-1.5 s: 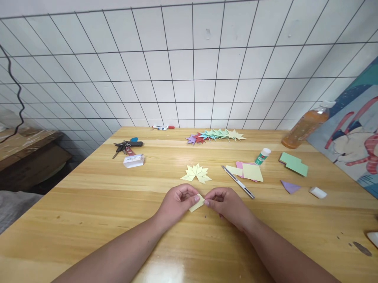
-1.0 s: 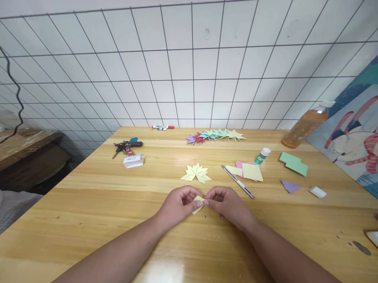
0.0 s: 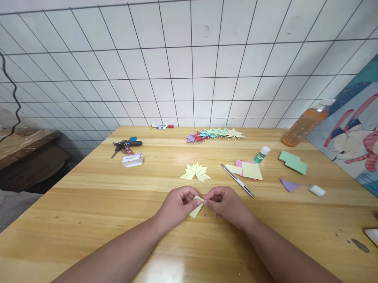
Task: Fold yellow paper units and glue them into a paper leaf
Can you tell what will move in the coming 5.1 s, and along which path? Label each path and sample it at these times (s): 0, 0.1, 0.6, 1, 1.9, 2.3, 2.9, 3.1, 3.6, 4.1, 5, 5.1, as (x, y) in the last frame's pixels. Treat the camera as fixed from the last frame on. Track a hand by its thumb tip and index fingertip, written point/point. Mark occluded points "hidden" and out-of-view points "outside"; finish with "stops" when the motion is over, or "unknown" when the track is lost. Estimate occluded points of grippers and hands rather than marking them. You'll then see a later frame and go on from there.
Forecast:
small yellow paper strip: (197, 208) (197, 208) (197, 208) (196, 208) (197, 209) (196, 209) (196, 211) (196, 211) (196, 214) stops

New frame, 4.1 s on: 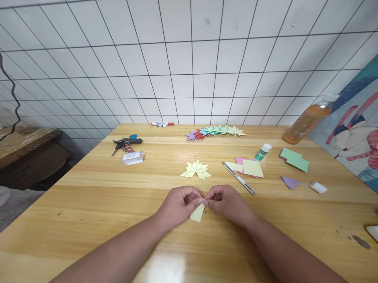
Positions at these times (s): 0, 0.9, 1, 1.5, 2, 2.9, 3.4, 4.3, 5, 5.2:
small yellow paper strip: (198, 211) (200, 212) (199, 212) (204, 214) (203, 212) (204, 210) (205, 209) (204, 207) (205, 201) (208, 214)
left hand: (202, 199)/(201, 201) (202, 199)/(200, 203) (201, 199)/(200, 203) (204, 204)/(202, 205) (200, 200)/(200, 204) (198, 201)/(200, 203) (201, 201)/(202, 204) (199, 201)/(202, 204) (198, 203)/(198, 207) (199, 212)/(201, 217)
right hand: (203, 202)/(207, 205) (203, 202)/(201, 203) (204, 201)/(202, 204) (203, 207)/(208, 206) (204, 202)/(201, 205) (206, 202)/(202, 206) (203, 203)/(206, 206) (204, 204)/(205, 207) (269, 161)/(296, 154) (256, 157)/(281, 149)

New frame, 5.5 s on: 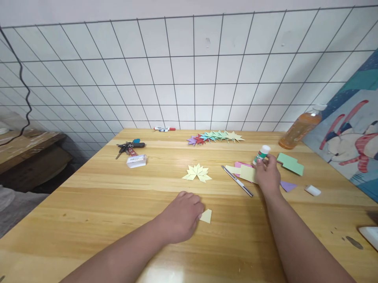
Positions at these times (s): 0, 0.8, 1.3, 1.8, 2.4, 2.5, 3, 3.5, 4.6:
small yellow paper strip: (206, 216) (198, 204) (199, 202) (200, 203) (201, 204) (201, 204) (202, 203) (202, 204) (198, 185)
green and white glue stick: (262, 155) (204, 199) (207, 192) (204, 196) (207, 196) (205, 198) (210, 199) (206, 195) (269, 157)
left hand: (197, 216)/(199, 219) (195, 202)/(194, 207) (194, 204)/(193, 207) (197, 202)/(197, 206) (197, 203)/(196, 206) (197, 203)/(196, 206) (197, 204)/(196, 207) (197, 204)/(198, 204) (192, 189)/(197, 180)
right hand: (259, 160)/(263, 155) (202, 193)/(205, 197) (202, 188)/(206, 192) (201, 192)/(206, 198) (207, 191)/(209, 196) (204, 192)/(208, 198) (208, 192)/(213, 198) (202, 189)/(206, 195) (267, 163)/(268, 158)

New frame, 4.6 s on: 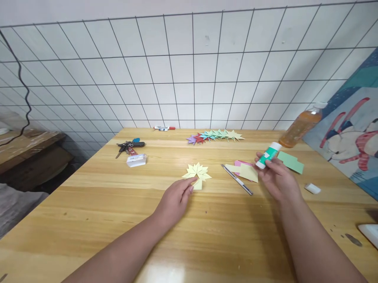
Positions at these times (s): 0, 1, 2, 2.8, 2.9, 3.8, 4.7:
small yellow paper strip: (197, 184) (196, 185) (197, 187) (195, 186) (196, 186) (195, 187) (229, 174)
left hand: (191, 188)/(196, 179) (196, 184)/(192, 184) (199, 184)/(197, 186) (200, 187)/(197, 189) (200, 188)/(198, 190) (201, 189)/(199, 192) (185, 182)/(187, 183)
right hand: (266, 161)/(267, 157) (212, 192)/(209, 182) (200, 193)/(202, 194) (201, 191)/(201, 198) (201, 190)/(200, 199) (199, 191)/(199, 199) (238, 178)/(236, 180)

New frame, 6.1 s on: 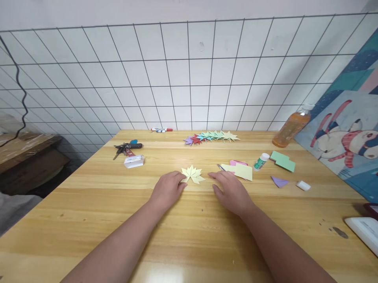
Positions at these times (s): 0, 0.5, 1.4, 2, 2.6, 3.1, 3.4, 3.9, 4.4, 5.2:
yellow folded paper leaf: (191, 175) (201, 187) (210, 181) (209, 185) (208, 179) (207, 192) (208, 187) (209, 197) (212, 193) (207, 190)
left hand: (185, 182)/(188, 179) (190, 185)/(194, 186) (209, 217)/(214, 194) (210, 220)/(213, 195) (207, 205)/(211, 188) (207, 226)/(212, 204) (209, 218)/(211, 196) (212, 233)/(212, 211) (211, 227)/(215, 202) (206, 211)/(205, 189)
right hand: (216, 185)/(209, 175) (205, 201)/(211, 164) (213, 181)/(214, 161) (212, 197)/(208, 183) (209, 193)/(206, 179) (206, 212)/(203, 194) (208, 198)/(205, 187) (210, 205)/(204, 195) (212, 197)/(210, 195) (217, 189)/(219, 194)

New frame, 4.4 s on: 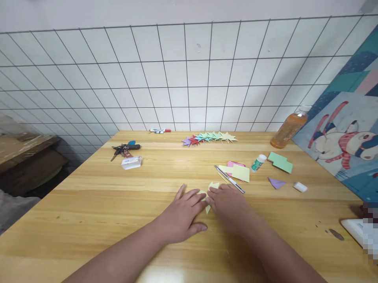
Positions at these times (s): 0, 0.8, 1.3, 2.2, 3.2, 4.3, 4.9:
green and white glue stick: (258, 163) (258, 163) (258, 163) (258, 163) (258, 163) (258, 163) (217, 183)
yellow folded paper leaf: (208, 195) (203, 192) (198, 188) (190, 186) (195, 191) (197, 189) (205, 197)
left hand: (207, 230)/(212, 204) (202, 214)/(202, 191) (195, 193)/(191, 175) (185, 198)/(187, 179) (191, 207)/(196, 188) (189, 196)/(194, 189) (195, 211)/(203, 196)
right hand: (208, 199)/(207, 197) (214, 191)/(215, 196) (208, 189)/(206, 178) (223, 189)/(206, 182) (216, 192)/(206, 197) (250, 164)/(256, 160) (213, 178)/(214, 179)

